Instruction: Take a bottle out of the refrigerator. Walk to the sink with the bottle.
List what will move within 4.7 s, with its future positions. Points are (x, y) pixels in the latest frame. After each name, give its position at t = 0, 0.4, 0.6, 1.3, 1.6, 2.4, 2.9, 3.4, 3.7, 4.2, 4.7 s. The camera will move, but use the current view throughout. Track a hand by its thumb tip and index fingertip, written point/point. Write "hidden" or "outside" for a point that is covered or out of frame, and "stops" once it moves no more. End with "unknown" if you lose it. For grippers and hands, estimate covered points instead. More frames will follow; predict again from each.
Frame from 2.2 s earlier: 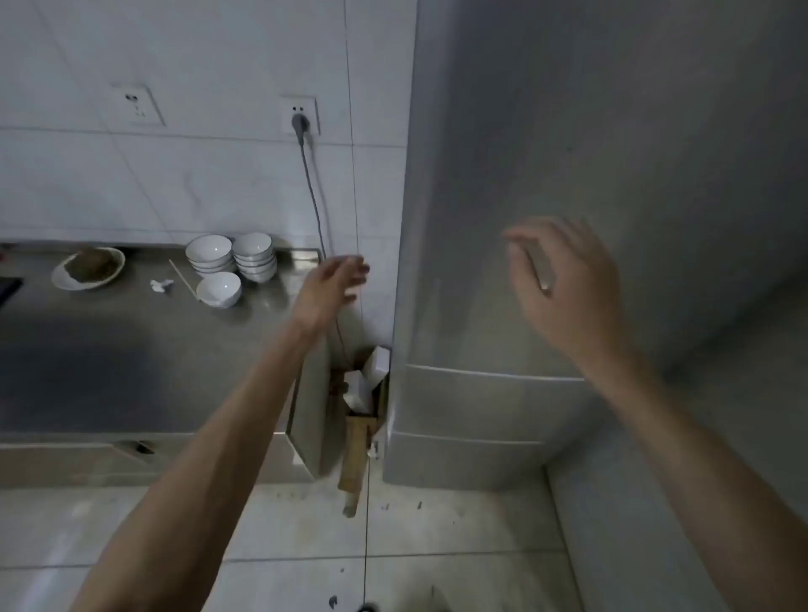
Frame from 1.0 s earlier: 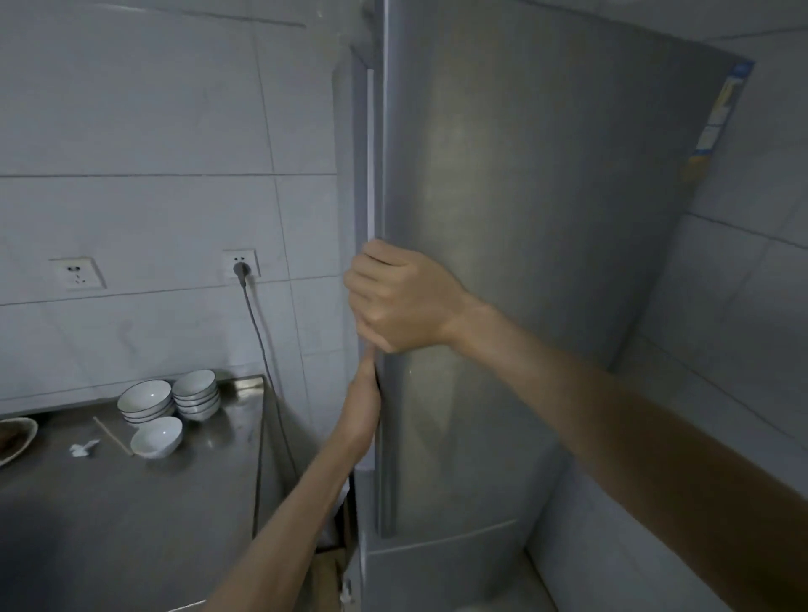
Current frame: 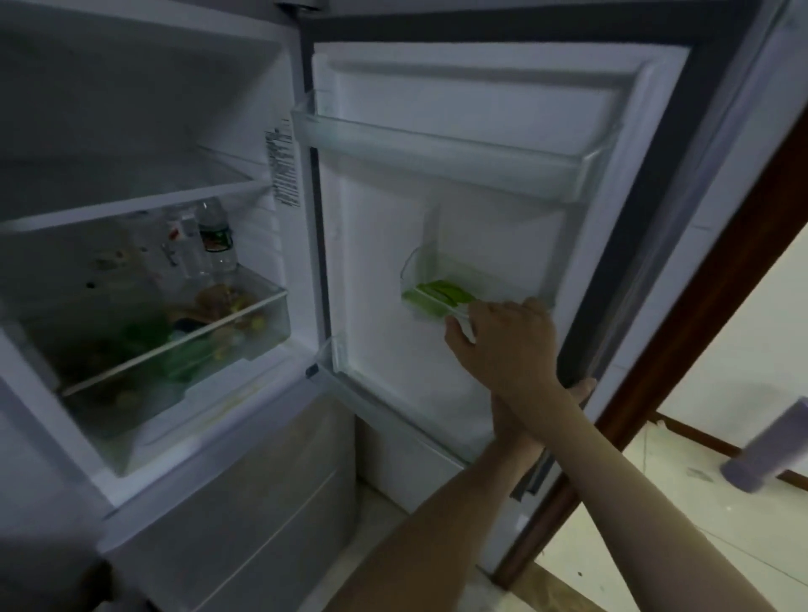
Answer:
silver upper refrigerator door: (401, 235) (473, 233) (473, 233) (398, 220) (390, 216) (376, 254) (376, 254) (376, 254) (376, 254) hidden hidden
clear water bottle with white cap: (124, 262) (124, 262) (124, 262) (106, 239) (117, 242) (130, 291) outside hidden hidden hidden hidden
right hand: (458, 310)/(485, 337) (478, 304)/(503, 323) (407, 297)/(413, 276) (326, 219)/(338, 187) (330, 220)/(331, 185) (277, 301)/(271, 269) outside outside unknown

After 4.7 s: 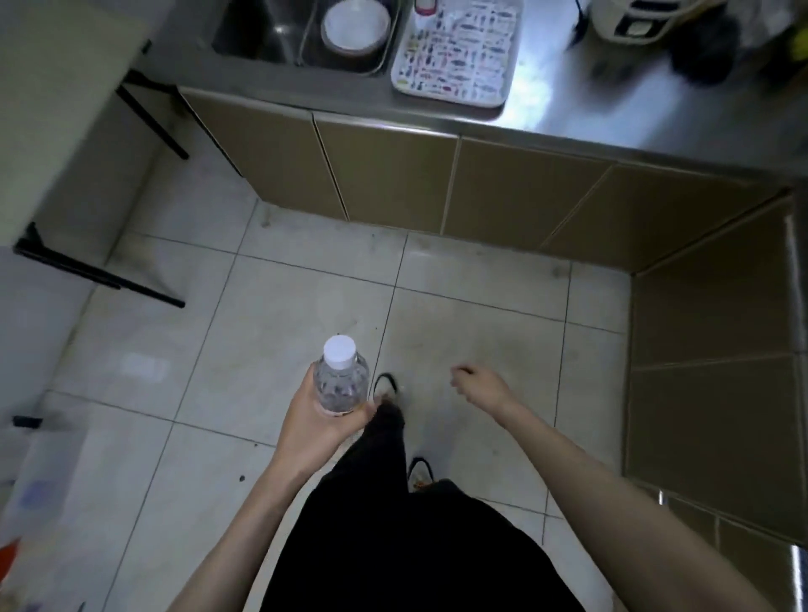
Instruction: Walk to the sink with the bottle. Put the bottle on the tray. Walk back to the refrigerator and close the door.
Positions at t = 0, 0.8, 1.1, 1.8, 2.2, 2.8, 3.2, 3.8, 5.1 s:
clear water bottle with white cap: (341, 380) (450, 10) outside outside outside outside hidden hidden hidden
left hand: (376, 416)/(354, 382) (462, 41)/(447, 32) outside outside (473, 22)/(473, 31) (478, 123)/(472, 124) (558, 255)/(554, 254) (626, 349)/(623, 347) outside
right hand: (460, 387)/(455, 399) (558, 204)/(555, 202) (532, 81)/(529, 85) (536, 130)/(539, 116) (529, 116)/(526, 121) (511, 216)/(501, 215) (423, 318)/(412, 312) (594, 592)/(581, 574) outside

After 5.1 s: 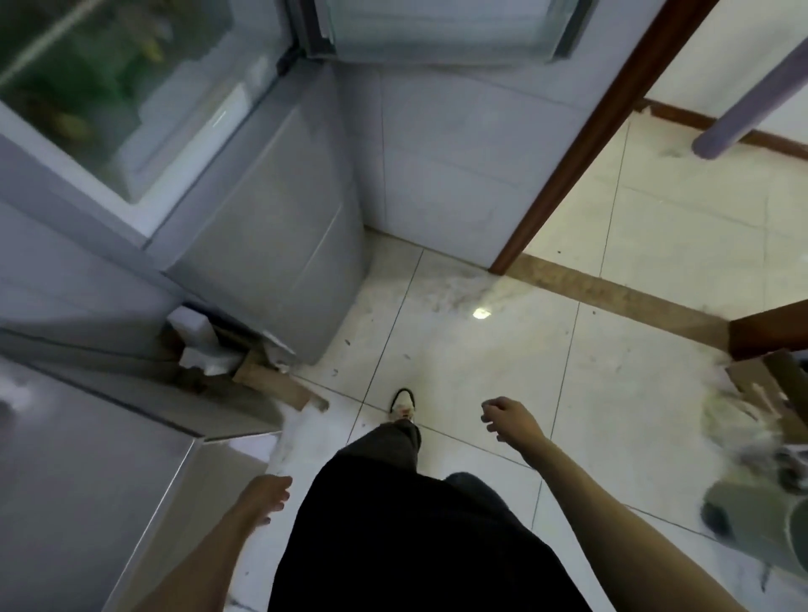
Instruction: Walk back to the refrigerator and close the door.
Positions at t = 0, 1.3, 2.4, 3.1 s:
left hand: (290, 486)/(287, 496) (506, 94)/(494, 90) outside outside
right hand: (489, 414)/(481, 416) outside outside outside

